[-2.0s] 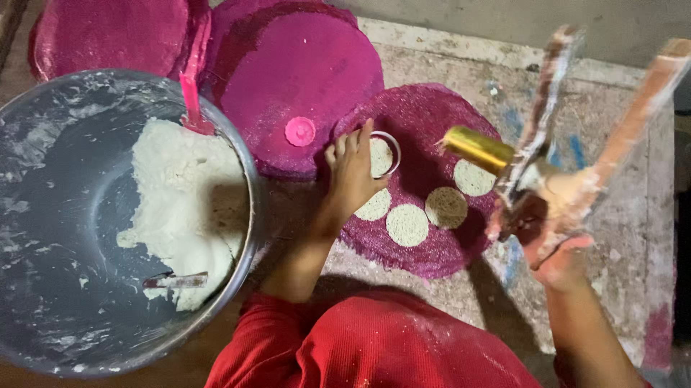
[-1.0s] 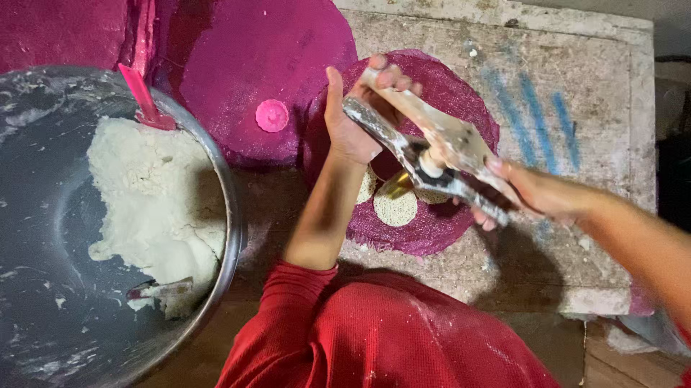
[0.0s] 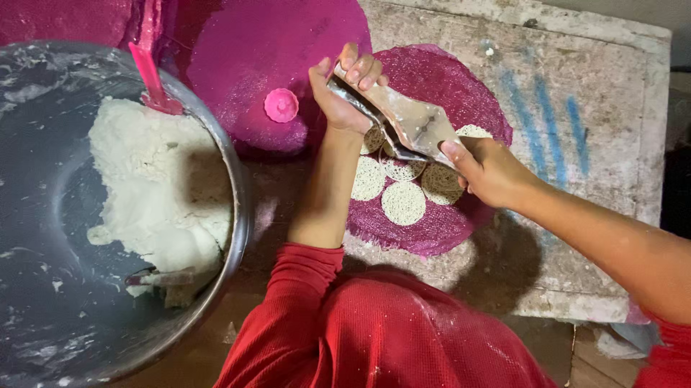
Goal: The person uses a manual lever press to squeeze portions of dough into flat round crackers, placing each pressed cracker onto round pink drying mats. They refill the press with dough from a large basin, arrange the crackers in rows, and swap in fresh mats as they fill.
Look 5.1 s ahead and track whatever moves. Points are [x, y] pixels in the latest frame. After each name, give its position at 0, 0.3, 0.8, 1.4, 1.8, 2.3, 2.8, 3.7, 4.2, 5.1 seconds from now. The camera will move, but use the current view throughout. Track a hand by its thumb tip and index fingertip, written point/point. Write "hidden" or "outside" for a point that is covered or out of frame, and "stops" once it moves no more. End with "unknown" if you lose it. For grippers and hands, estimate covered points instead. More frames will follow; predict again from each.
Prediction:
wooden dough press with brass barrel: [410, 129] [423, 134] [419, 119] [550, 136] [588, 163] [570, 149] [450, 96] [473, 80] [360, 303] [50, 341]
white plastic ring mold: [403, 160] [403, 160] [403, 160] [404, 157] [428, 117] [433, 124] stops
left hand: [327, 59]/[342, 71] [350, 73]/[365, 83] [340, 50]/[359, 63] [413, 181]/[396, 121] [430, 145]/[427, 79] [444, 145]/[442, 116] [344, 27]/[385, 44] [417, 54]/[428, 82] [395, 309]/[404, 263] [121, 358]/[113, 315]
right hand: [447, 144]/[452, 168] [465, 145]/[483, 183] [460, 134]/[466, 161] [586, 187]/[523, 176] [626, 218]/[559, 190] [601, 198]/[543, 179] [492, 103]/[499, 146] [516, 108]/[508, 121] [457, 334]/[461, 272] [53, 203]/outside

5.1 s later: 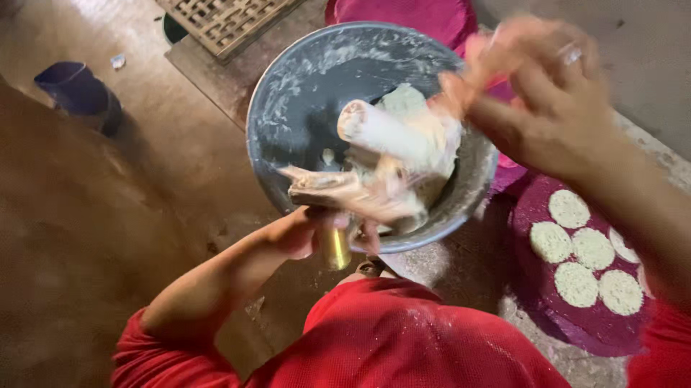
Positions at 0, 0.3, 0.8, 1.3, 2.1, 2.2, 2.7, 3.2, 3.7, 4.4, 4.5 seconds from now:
wooden dough press with brass barrel: [362, 183] [292, 150] [276, 153] [280, 153] [281, 151] [281, 148] [352, 165] [327, 143] [291, 132] [288, 143] [308, 147]
flat wooden dough stick: [344, 203] [344, 202] [355, 205] [366, 208] [370, 207] [380, 208] [390, 161] [359, 135] [345, 177] [390, 208] [402, 188]
left hand: [350, 231]/[358, 201] [315, 155]/[289, 121] [302, 152]/[259, 113] [305, 153]/[274, 121] [303, 146]/[269, 111] [305, 146]/[271, 109] [362, 174]/[353, 134] [339, 149]/[317, 110] [309, 142]/[257, 99] [306, 144]/[280, 119] [315, 147]/[293, 115]
right hand: [488, 109]/[471, 93] [351, 213]/[349, 192] [356, 164]/[359, 166] [393, 214]/[393, 214] [395, 202]/[387, 201] [395, 207]/[387, 202] [427, 168]/[420, 158] [389, 162]/[376, 138] [388, 185]/[373, 163] [410, 207]/[403, 203] [428, 189]/[417, 187]

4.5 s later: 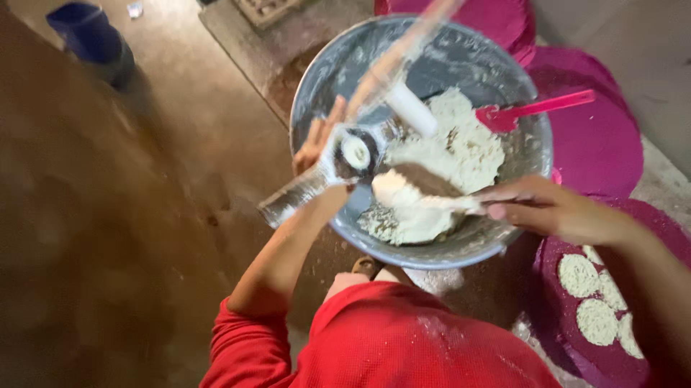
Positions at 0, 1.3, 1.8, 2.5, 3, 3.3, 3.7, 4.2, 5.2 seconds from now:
wooden dough press with brass barrel: [356, 147] [368, 143] [458, 211] outside [687, 359] outside outside outside outside
flat wooden dough stick: [443, 202] [407, 170] [406, 175] [405, 182] stops
left hand: [362, 147]/[349, 110] [370, 161]/[363, 124] [451, 249]/[470, 223] outside/[635, 384] outside outside outside outside [645, 232]/[632, 241]
right hand: [478, 211]/[460, 204] [437, 197]/[429, 174] [614, 247]/[624, 150] outside outside/[627, 387] outside outside outside/[666, 347] outside/[676, 347]

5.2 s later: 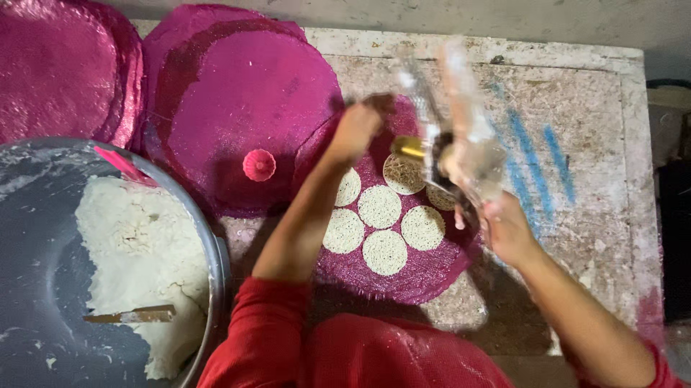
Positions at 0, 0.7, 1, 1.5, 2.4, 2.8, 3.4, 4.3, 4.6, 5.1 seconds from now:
wooden dough press with brass barrel: [453, 156] [577, 236] [595, 251] [583, 251] [531, 261] [370, 239] [352, 223] [342, 206] [344, 203] [444, 192]
white plastic ring mold: [405, 172] [402, 151] [361, 122] [361, 122] [344, 231] stops
round dark pink mesh drying mat: [387, 199] [387, 199] [388, 199] [400, 213] [400, 207] stops
left hand: [380, 120]/[384, 130] [402, 180]/[382, 118] [333, 132]/[327, 121] [332, 262]/[298, 239] [356, 253]/[328, 189] [247, 174]/[277, 191] [252, 175]/[270, 190] [244, 162]/[261, 177] [240, 164]/[260, 176] [350, 260]/[332, 198]
right hand: [487, 203]/[460, 205] [584, 301]/[544, 251] [598, 315]/[557, 270] [589, 316]/[544, 265] [538, 330]/[493, 287] [412, 243]/[422, 275] [387, 229]/[423, 253] [378, 216]/[404, 234] [380, 210]/[403, 223] [480, 254]/[452, 250]

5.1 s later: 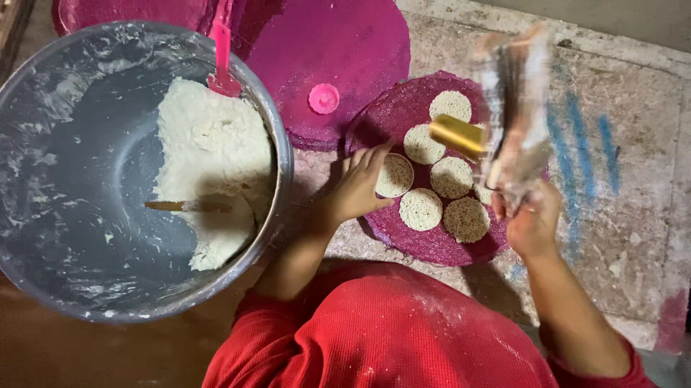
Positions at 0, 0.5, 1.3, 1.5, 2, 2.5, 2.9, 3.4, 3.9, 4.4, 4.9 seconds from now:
wooden dough press with brass barrel: [507, 135] [581, 203] [341, 343] [286, 357] [86, 256] [62, 258] [70, 255] [54, 261] [75, 251] [149, 240] [116, 237]
white plastic ring mold: [393, 176] [379, 127] stops
flat wooden dough stick: [188, 206] [188, 206] [188, 206] [188, 206] [188, 206] [195, 192] [205, 199] [218, 207] [212, 182] [175, 233] [152, 238]
left hand: [392, 204]/[387, 139] [386, 151]/[373, 83] [318, 314]/[331, 301] [262, 311]/[270, 299] [136, 276]/[158, 258] [96, 244]/[39, 233] [102, 238]/[45, 230] [87, 246]/[25, 237] [89, 240]/[19, 222] [174, 252]/[155, 225] [155, 241]/[122, 205]
right hand: [535, 192]/[501, 197] [593, 262]/[548, 240] outside/[390, 314] outside/[344, 343] [116, 146]/[56, 136] [224, 196]/[227, 188] [213, 188]/[216, 183] [239, 210]/[247, 205] [231, 184]/[232, 178] [175, 253]/[164, 249] [121, 276]/[120, 249]

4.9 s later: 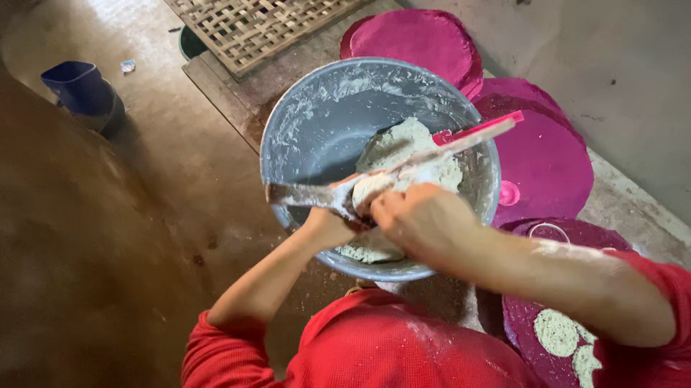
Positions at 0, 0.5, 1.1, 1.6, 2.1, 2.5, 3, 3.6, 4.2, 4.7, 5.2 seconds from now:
wooden dough press with brass barrel: [362, 194] [339, 184] [309, 154] [308, 132] [457, 246] [482, 367] [620, 363] outside outside [570, 344] [588, 297]
white plastic ring mold: [548, 239] [548, 239] [548, 239] [548, 239] [548, 239] [548, 239] [548, 239] [548, 239] [528, 289] [540, 296] [540, 296]
round dark pink mesh drying mat: [583, 307] [583, 307] [583, 307] [583, 307] [583, 307] [583, 307] [585, 308] [567, 317] [592, 320] stops
flat wooden dough stick: [373, 210] [361, 186] [345, 182] [352, 188] [342, 217] stops
left hand: [382, 214]/[387, 177] [356, 195]/[353, 160] [327, 151]/[315, 130] [309, 132]/[297, 123] [430, 283]/[448, 251] [485, 363]/[487, 338] [582, 354]/[631, 316] [500, 297]/[506, 290] [495, 307]/[531, 252] [555, 222]/[590, 251] [539, 203]/[556, 211]
right hand: [381, 224]/[395, 206] [394, 199]/[389, 191] [384, 214]/[375, 188] [390, 216]/[380, 194] [574, 232]/[510, 165] outside outside outside outside outside [621, 348]/[595, 384]

